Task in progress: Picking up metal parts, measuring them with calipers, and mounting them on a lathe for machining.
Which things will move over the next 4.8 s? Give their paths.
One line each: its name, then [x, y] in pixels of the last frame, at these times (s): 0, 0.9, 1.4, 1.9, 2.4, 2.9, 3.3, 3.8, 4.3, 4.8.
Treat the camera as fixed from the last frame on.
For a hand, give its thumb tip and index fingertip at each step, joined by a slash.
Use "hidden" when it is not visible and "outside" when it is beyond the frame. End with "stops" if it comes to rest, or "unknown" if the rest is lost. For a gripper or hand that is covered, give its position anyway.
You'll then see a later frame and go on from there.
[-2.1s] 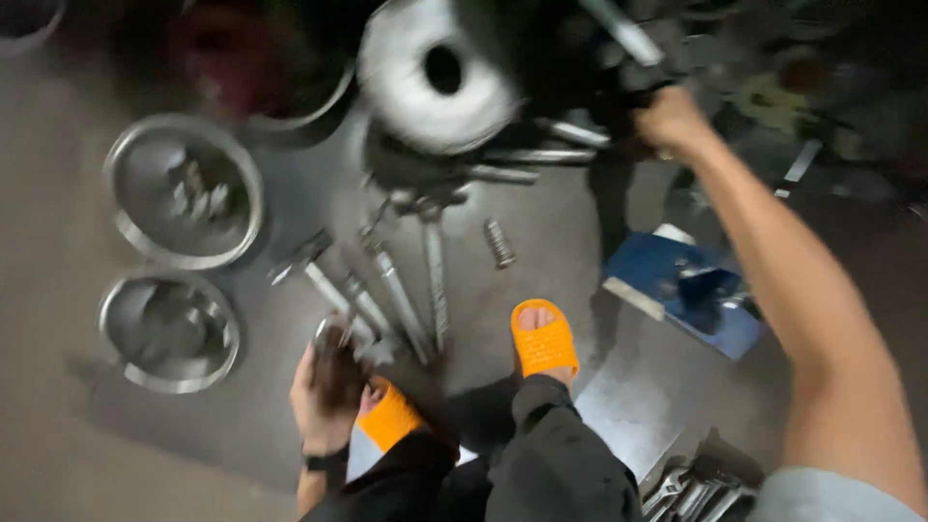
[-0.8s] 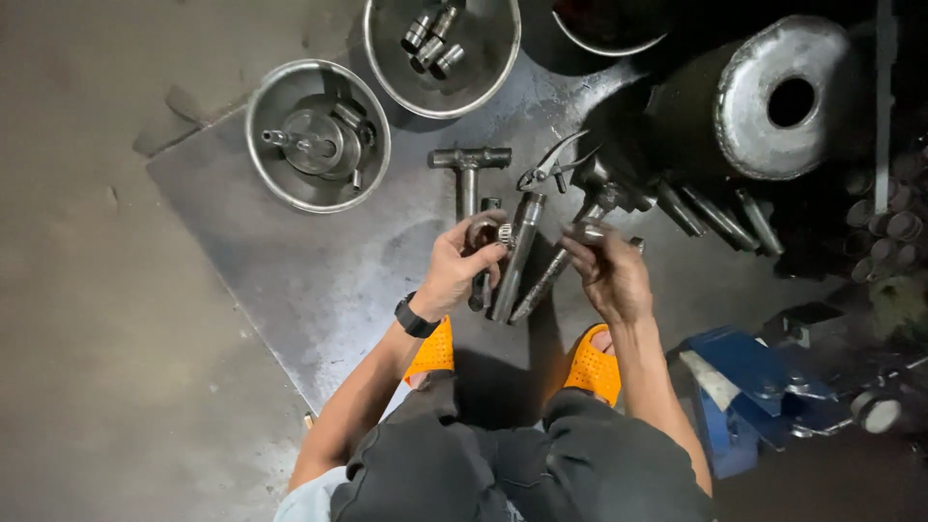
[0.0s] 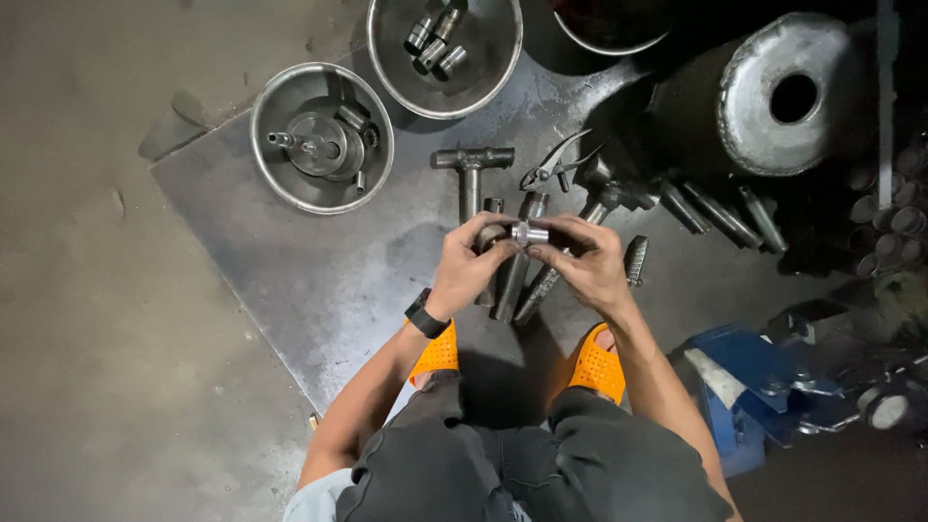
steel connecting rod: [489, 255] [494, 251] [508, 266] [549, 287] [546, 293] [510, 292] [496, 289] [513, 290] [505, 288] [504, 287]
needle roller bearing cage: [519, 232] [510, 229] [520, 238] [603, 279] hidden hidden hidden hidden hidden hidden
shiny steel crank pin: [536, 235] [524, 232] [534, 238] [622, 286] [883, 244] outside hidden hidden hidden hidden
left hand: [517, 234]/[516, 215] [496, 232]/[501, 210] [517, 238]/[520, 241] [556, 271]/[552, 317] [552, 291]/[539, 314] [516, 289]/[507, 322] [501, 289]/[497, 311] [520, 291]/[514, 309] [509, 289]/[510, 307] [508, 288]/[513, 308]
right hand: [527, 248]/[532, 222] [513, 240]/[520, 221] [528, 248]/[531, 224] [605, 296]/[609, 266] [868, 248]/[889, 254] outside [888, 218]/[904, 247] [854, 239]/[887, 255] [917, 224]/[913, 216] [905, 201]/outside

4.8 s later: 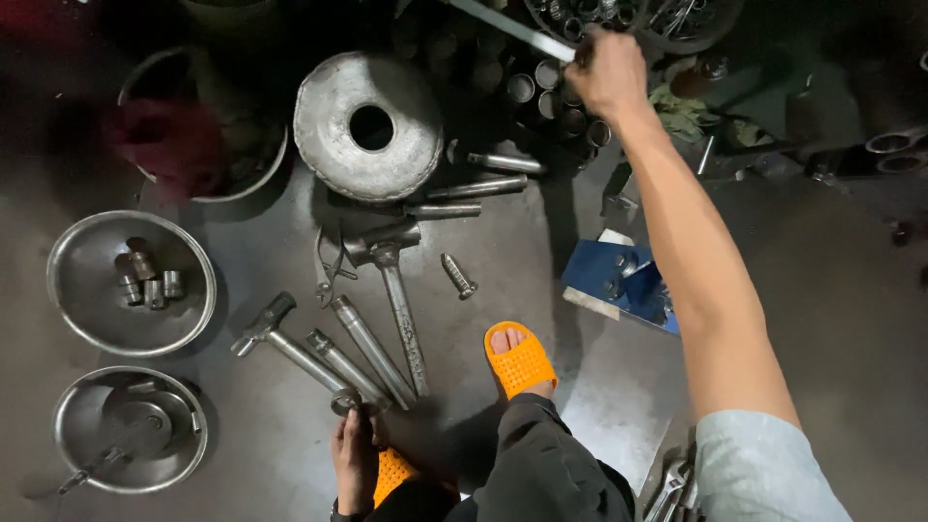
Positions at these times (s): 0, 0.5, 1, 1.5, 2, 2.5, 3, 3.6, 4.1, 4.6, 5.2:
steel connecting rod: [351, 410] [356, 405] [351, 411] [351, 415] [354, 413] [342, 415] [343, 416] [346, 386] [267, 421] [272, 424] [291, 388]
needle roller bearing cage: hidden hidden hidden hidden hidden hidden hidden [358, 356] [286, 371] [301, 377] [314, 357]
shiny steel crank pin: hidden hidden hidden hidden hidden hidden hidden [389, 355] [344, 330] [318, 363] [328, 352]
left hand: [353, 408]/[376, 415] [357, 403]/[371, 420] [354, 406]/[370, 424] [354, 414]/[380, 414] [356, 414]/[372, 427] [347, 415]/[367, 427] [348, 416]/[362, 420] [352, 360]/[364, 332] [295, 386]/[275, 359] [308, 389]/[282, 368] [265, 387]/[268, 356]
right hand: [570, 72]/[581, 48] [548, 84]/[547, 81] [533, 85]/[554, 75] [535, 89]/[556, 78] [541, 85]/[560, 72] [552, 95]/[551, 79] [543, 97]/[538, 82] [374, 362]/[361, 361] [346, 340]/[338, 318] [324, 378]/[313, 352] [327, 368]/[321, 340]

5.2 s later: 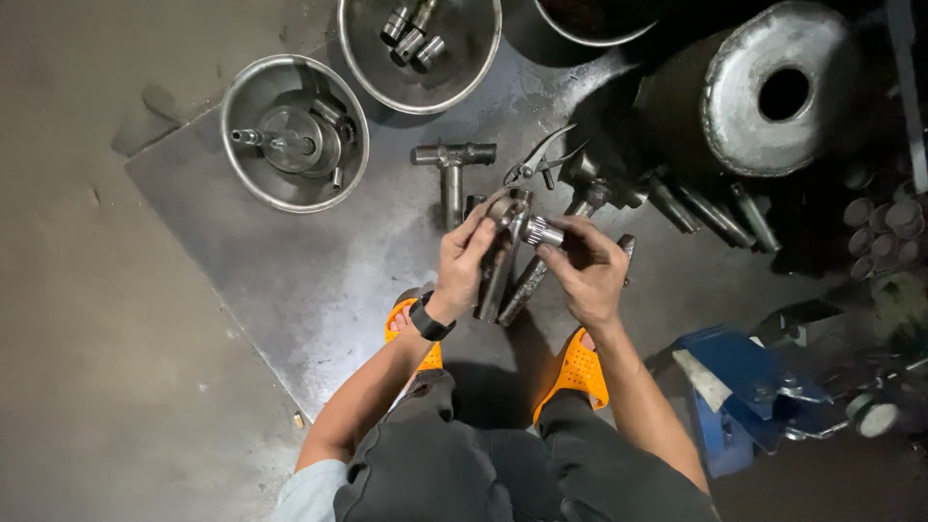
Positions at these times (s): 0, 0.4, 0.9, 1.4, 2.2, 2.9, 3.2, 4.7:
steel connecting rod: [499, 235] [508, 244] [510, 246] [533, 261] hidden hidden hidden hidden
needle roller bearing cage: [535, 229] [525, 229] [525, 229] [550, 241] hidden hidden hidden hidden
shiny steel crank pin: [551, 235] [539, 234] [540, 232] [568, 244] hidden hidden hidden hidden
left hand: [488, 216]/[502, 193] [508, 236]/[512, 198] [516, 240]/[516, 205] [531, 251]/[529, 217] unknown
right hand: [538, 246]/[553, 220] [525, 242]/[537, 218] [528, 240]/[533, 218] [545, 255]/[555, 225] unknown

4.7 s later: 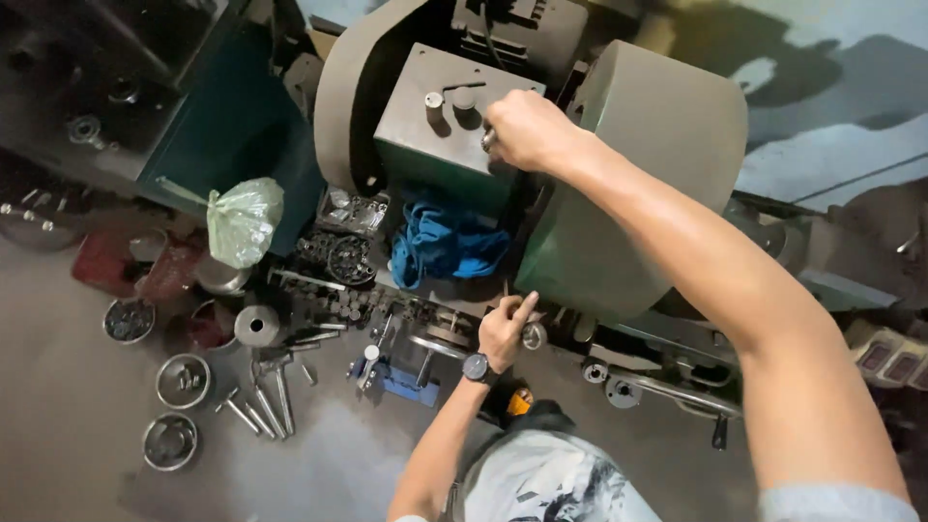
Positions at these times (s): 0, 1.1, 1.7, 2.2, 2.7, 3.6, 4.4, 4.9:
steel connecting rod: [528, 328] outside [660, 43] [608, 137] [559, 177] [556, 232] [591, 378] [658, 347]
green hinged chuck guard: [638, 181] outside [719, 7] [674, 83] hidden hidden hidden hidden
left hand: [533, 311]/[533, 294] outside unknown

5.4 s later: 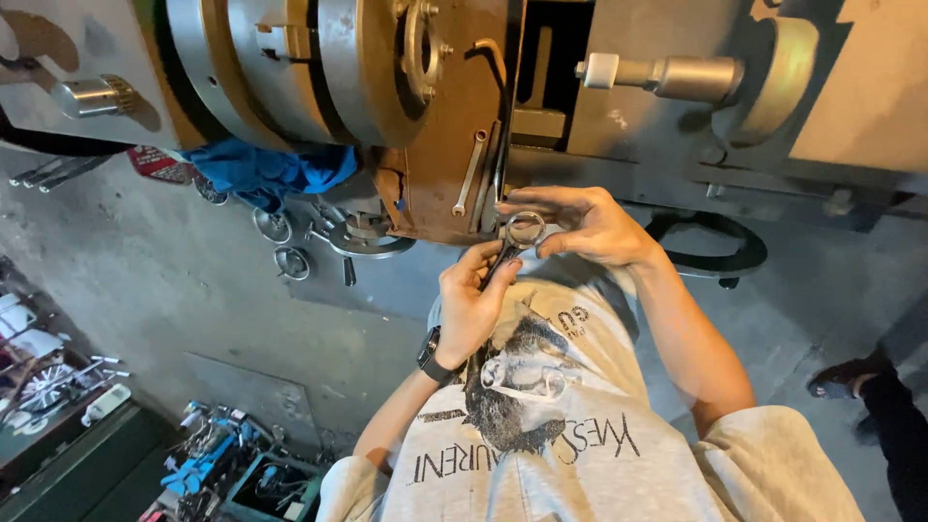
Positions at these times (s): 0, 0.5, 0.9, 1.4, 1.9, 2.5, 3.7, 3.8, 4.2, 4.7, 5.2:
steel connecting rod: [510, 249] [519, 235] [517, 241] [509, 246] [512, 251] [524, 235] [370, 68] [386, 60] [390, 53] [384, 50] [380, 58]
left hand: [513, 259]/[507, 240] [523, 245]/[519, 226] [512, 255]/[512, 234] [505, 257]/[511, 264] [511, 270]/[501, 245] [519, 276]/[524, 257] [393, 78]/[380, 57] [397, 70]/[386, 51] [399, 57]/[397, 39] [405, 55]/[399, 33] [406, 67]/[398, 34]
right hand: [537, 258]/[514, 197] [540, 234]/[518, 187] [540, 241]/[519, 196] [538, 254]/[515, 208] [537, 249]/[519, 205] [546, 225]/[526, 209] [519, 194]/[522, 194] [505, 167]/[505, 146] [403, 110]/outside [400, 115]/outside [404, 111]/outside

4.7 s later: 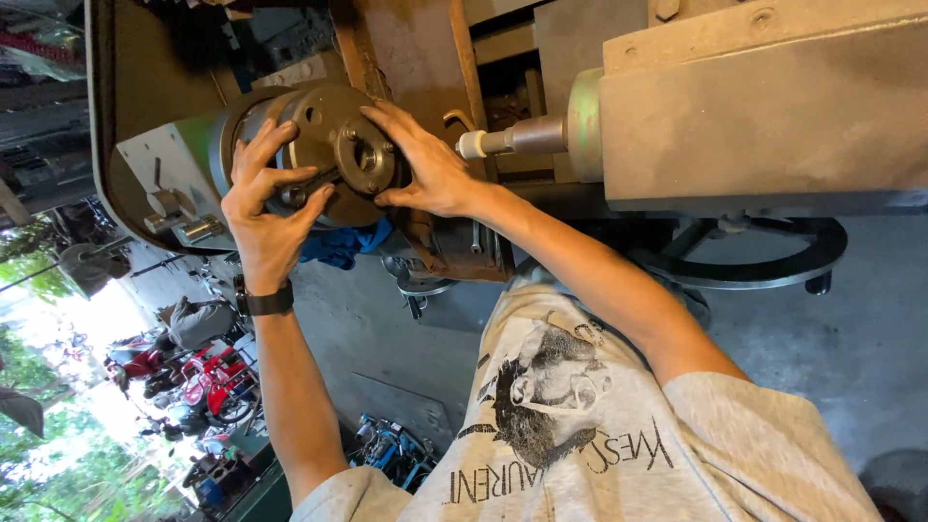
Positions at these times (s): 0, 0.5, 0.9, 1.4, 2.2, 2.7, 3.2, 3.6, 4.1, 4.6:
left hand: [331, 181]/[314, 174] [334, 187]/[315, 174] [329, 188]/[314, 176] [327, 188]/[311, 178] [381, 118]/[379, 121] [368, 123]/[363, 124] [395, 168]/[389, 165] [384, 186]/[379, 186] [397, 188]/[381, 131] [392, 178]/[375, 132]
right hand: [373, 203]/[364, 107] [373, 200]/[362, 118] [373, 199]/[366, 114] [370, 197]/[366, 115] [378, 198]/[370, 112] [384, 196]/[371, 105] [382, 190]/[368, 123] [380, 190]/[366, 119] [381, 183]/[373, 121] [397, 149]/[415, 149]

